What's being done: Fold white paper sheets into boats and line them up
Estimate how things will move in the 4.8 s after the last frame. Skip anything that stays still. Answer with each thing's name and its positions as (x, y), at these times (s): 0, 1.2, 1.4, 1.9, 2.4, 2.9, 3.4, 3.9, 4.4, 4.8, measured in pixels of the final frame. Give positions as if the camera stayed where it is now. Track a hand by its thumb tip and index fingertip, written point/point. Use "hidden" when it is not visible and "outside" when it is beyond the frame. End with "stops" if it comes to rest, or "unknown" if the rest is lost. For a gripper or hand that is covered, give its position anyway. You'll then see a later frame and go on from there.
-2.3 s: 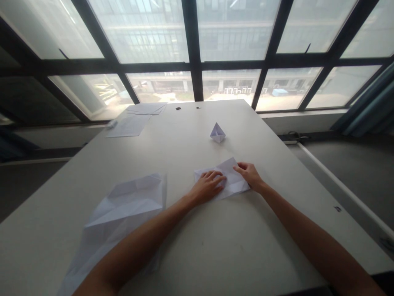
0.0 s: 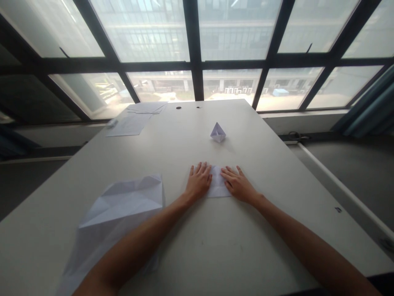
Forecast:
white paper sheet / origami boat: (217, 183) (219, 183) (220, 183) (220, 183) (217, 182) (227, 183) (226, 183) (227, 183) (225, 181) (224, 179)
left hand: (211, 175)/(212, 166) (219, 183)/(220, 171) (219, 184)/(221, 171) (220, 184)/(220, 171) (210, 173)/(206, 165) (222, 193)/(227, 178) (226, 198)/(228, 176) (226, 199)/(228, 177) (224, 188)/(226, 174) (225, 193)/(226, 177)
right hand: (226, 181)/(219, 173) (224, 182)/(222, 179) (224, 179)/(222, 170) (224, 178)/(222, 167) (224, 180)/(221, 168) (231, 176)/(223, 168) (226, 175)/(222, 168) (232, 171)/(228, 163) (227, 177)/(222, 173) (228, 176)/(225, 177)

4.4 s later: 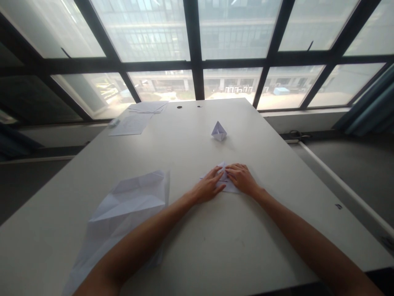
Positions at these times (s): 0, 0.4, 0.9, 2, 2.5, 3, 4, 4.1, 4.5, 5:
white paper sheet / origami boat: (226, 179) (225, 177) (225, 174) (227, 173) (227, 172) (225, 172) (223, 174) (223, 174) (223, 174) (223, 170)
left hand: (226, 186)/(227, 172) (226, 190)/(227, 175) (225, 183)/(225, 176) (225, 185)/(223, 170) (225, 185)/(224, 170) (225, 187)/(226, 171) (215, 175)/(216, 165) (216, 175)/(216, 163) (216, 176)/(216, 163) (216, 173)/(213, 170)
right hand: (228, 175)/(223, 171) (229, 174)/(226, 175) (229, 184)/(228, 180) (235, 169)/(234, 165) (237, 165)/(235, 158) (230, 171)/(227, 163) (232, 172)/(227, 165) (232, 172)/(227, 164) (231, 175)/(226, 163) (233, 169)/(230, 164)

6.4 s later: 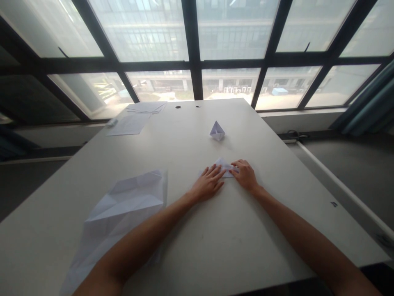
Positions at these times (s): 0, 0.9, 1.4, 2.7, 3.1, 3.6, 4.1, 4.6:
left hand: (223, 183)/(226, 171) (220, 182)/(222, 168) (210, 174)/(209, 162) (213, 173)/(210, 164) (212, 172)/(208, 172) (214, 171)/(212, 171) (214, 173)/(211, 175) (210, 173)/(211, 163)
right hand: (232, 169)/(230, 165) (221, 171)/(224, 161) (227, 171)/(224, 158) (231, 171)/(229, 153) stops

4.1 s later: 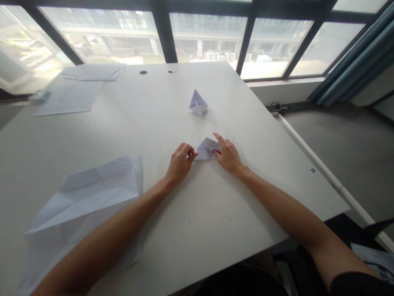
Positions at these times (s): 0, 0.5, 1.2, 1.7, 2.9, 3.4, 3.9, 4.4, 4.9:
white paper sheet / origami boat: (206, 150) (206, 148) (206, 145) (208, 145) (206, 138) (202, 134) stops
left hand: (197, 154)/(194, 156) (192, 154)/(193, 143) (189, 145)/(189, 146) (196, 150)/(196, 159) (188, 143)/(193, 152) (186, 142)/(191, 151) (189, 144)/(194, 154) (188, 146)/(190, 156) (186, 144)/(190, 146)
right hand: (215, 150)/(213, 132) (216, 148)/(212, 131) (216, 144)/(218, 129) (218, 144)/(218, 128) (231, 141)/(230, 137) (230, 139)/(225, 135) (229, 133)/(228, 131) (230, 132)/(228, 127) (225, 137)/(225, 137)

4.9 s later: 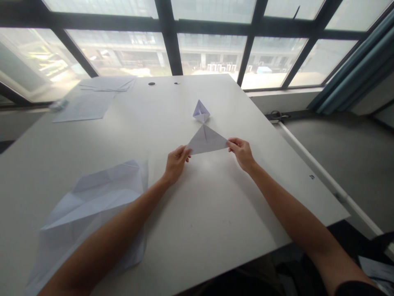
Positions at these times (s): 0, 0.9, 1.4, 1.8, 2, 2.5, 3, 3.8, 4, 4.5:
white paper sheet / origami boat: (207, 141) (211, 154) (209, 151) (206, 152) (205, 150) (205, 153) (209, 160) (205, 160) (203, 152) (202, 154)
left hand: (190, 150)/(194, 152) (206, 166)/(207, 156) (203, 162)/(202, 154) (197, 154)/(200, 145) (194, 151)/(195, 142) (200, 154)/(196, 148) (201, 162)/(204, 160) (197, 158)/(197, 153) (192, 150)/(192, 151) (197, 156)/(200, 153)
right hand: (226, 143)/(226, 144) (228, 154)/(226, 156) (217, 152)/(221, 143) (214, 153)/(209, 149) (219, 153)/(211, 143) (218, 150)/(213, 146) (225, 160)/(214, 157) (211, 158)/(210, 156) (210, 146)/(208, 148) (211, 153)/(207, 149)

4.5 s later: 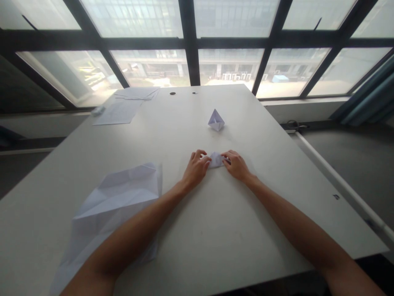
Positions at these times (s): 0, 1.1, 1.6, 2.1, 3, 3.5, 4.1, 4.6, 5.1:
white paper sheet / origami boat: (215, 160) (216, 158) (214, 155) (207, 156) (216, 168) (218, 167) (233, 119) (233, 119) (228, 122)
left hand: (210, 162)/(213, 159) (215, 162)/(210, 150) (200, 150)/(202, 152) (209, 159)/(197, 143) (213, 166)/(214, 154) (212, 162)/(213, 151) (208, 159)/(209, 152) (207, 159)/(209, 153) (204, 153)/(209, 150)
right hand: (224, 160)/(220, 156) (217, 162)/(217, 152) (226, 154)/(226, 157) (221, 162)/(224, 162) (223, 164)/(226, 164) (223, 163)/(220, 156) (236, 125)/(240, 123) (237, 126)/(240, 125) unknown

